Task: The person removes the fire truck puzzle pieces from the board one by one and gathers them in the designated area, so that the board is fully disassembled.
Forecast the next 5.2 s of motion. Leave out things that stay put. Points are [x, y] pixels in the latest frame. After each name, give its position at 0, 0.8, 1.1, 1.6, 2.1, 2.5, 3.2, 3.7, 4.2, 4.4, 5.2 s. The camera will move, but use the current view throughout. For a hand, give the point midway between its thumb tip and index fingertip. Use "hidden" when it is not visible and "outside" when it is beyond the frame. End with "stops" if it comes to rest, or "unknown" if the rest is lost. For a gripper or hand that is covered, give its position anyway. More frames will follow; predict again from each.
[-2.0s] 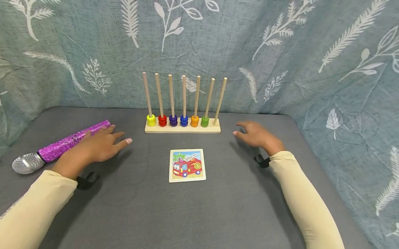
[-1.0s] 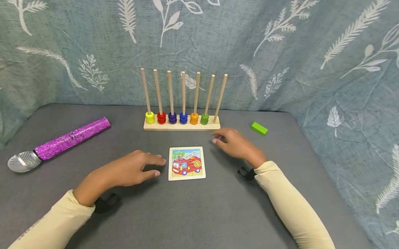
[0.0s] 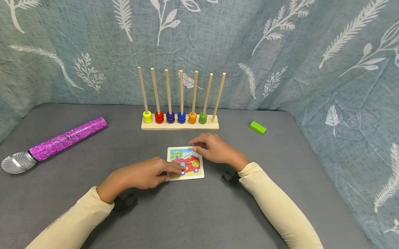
green and blue corner puzzle piece: [175, 153] [175, 153] [175, 153] [175, 153] [175, 153] [175, 153] [174, 154] [175, 152] [177, 151] [178, 149] [192, 144]
right hand: [184, 145] [176, 145] [174, 147] [170, 148] [169, 149] [169, 149] [167, 148] [168, 148] [172, 146] [172, 145] [185, 139]

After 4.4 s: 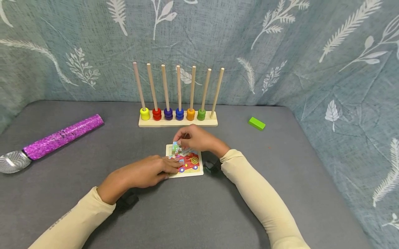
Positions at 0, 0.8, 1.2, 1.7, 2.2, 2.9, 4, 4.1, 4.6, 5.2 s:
green and blue corner puzzle piece: [176, 147] [190, 140] [200, 139] [211, 138] [214, 139] stops
right hand: [170, 142] [183, 136] [194, 134] [203, 134] [205, 135] [205, 135] [195, 137] [193, 137] [180, 140] [171, 147]

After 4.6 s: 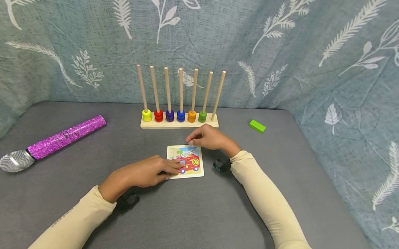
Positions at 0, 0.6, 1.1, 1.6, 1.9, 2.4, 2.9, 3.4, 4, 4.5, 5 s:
right hand: [181, 142] [172, 148] [171, 149] [172, 149] [172, 149] [171, 150] [171, 149] [177, 146] stops

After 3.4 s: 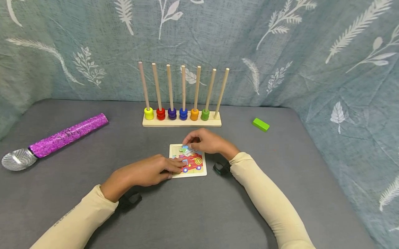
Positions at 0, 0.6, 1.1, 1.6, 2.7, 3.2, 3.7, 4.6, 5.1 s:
blue edge puzzle piece with green tab: [187, 149] [187, 148] [188, 148] [188, 148] [197, 145] [213, 141] [225, 140] [230, 140] [230, 139]
right hand: [179, 145] [178, 147] [178, 146] [180, 145] [188, 139] [203, 136] [216, 135] [220, 135] [221, 135]

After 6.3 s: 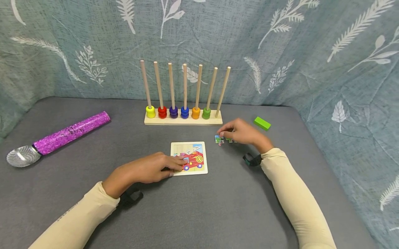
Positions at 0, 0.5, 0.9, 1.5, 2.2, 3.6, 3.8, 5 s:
blue corner puzzle piece with red tab: [198, 148] [198, 148] [198, 148] [198, 148] [198, 148] [199, 146] [199, 146] [211, 143]
right hand: [211, 134] [202, 138] [196, 142] [188, 145] [185, 147] [188, 142] [188, 144] [201, 138]

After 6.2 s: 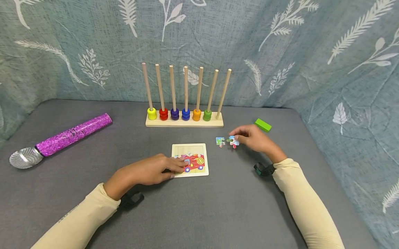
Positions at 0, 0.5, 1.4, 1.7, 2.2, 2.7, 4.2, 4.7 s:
blue corner puzzle piece with red tab: [234, 142] [240, 142] [246, 141] [246, 140] [245, 140] [245, 141] hidden hidden
right hand: [224, 136] [230, 136] [237, 135] [237, 135] [236, 134] [239, 133] [220, 139] [208, 146]

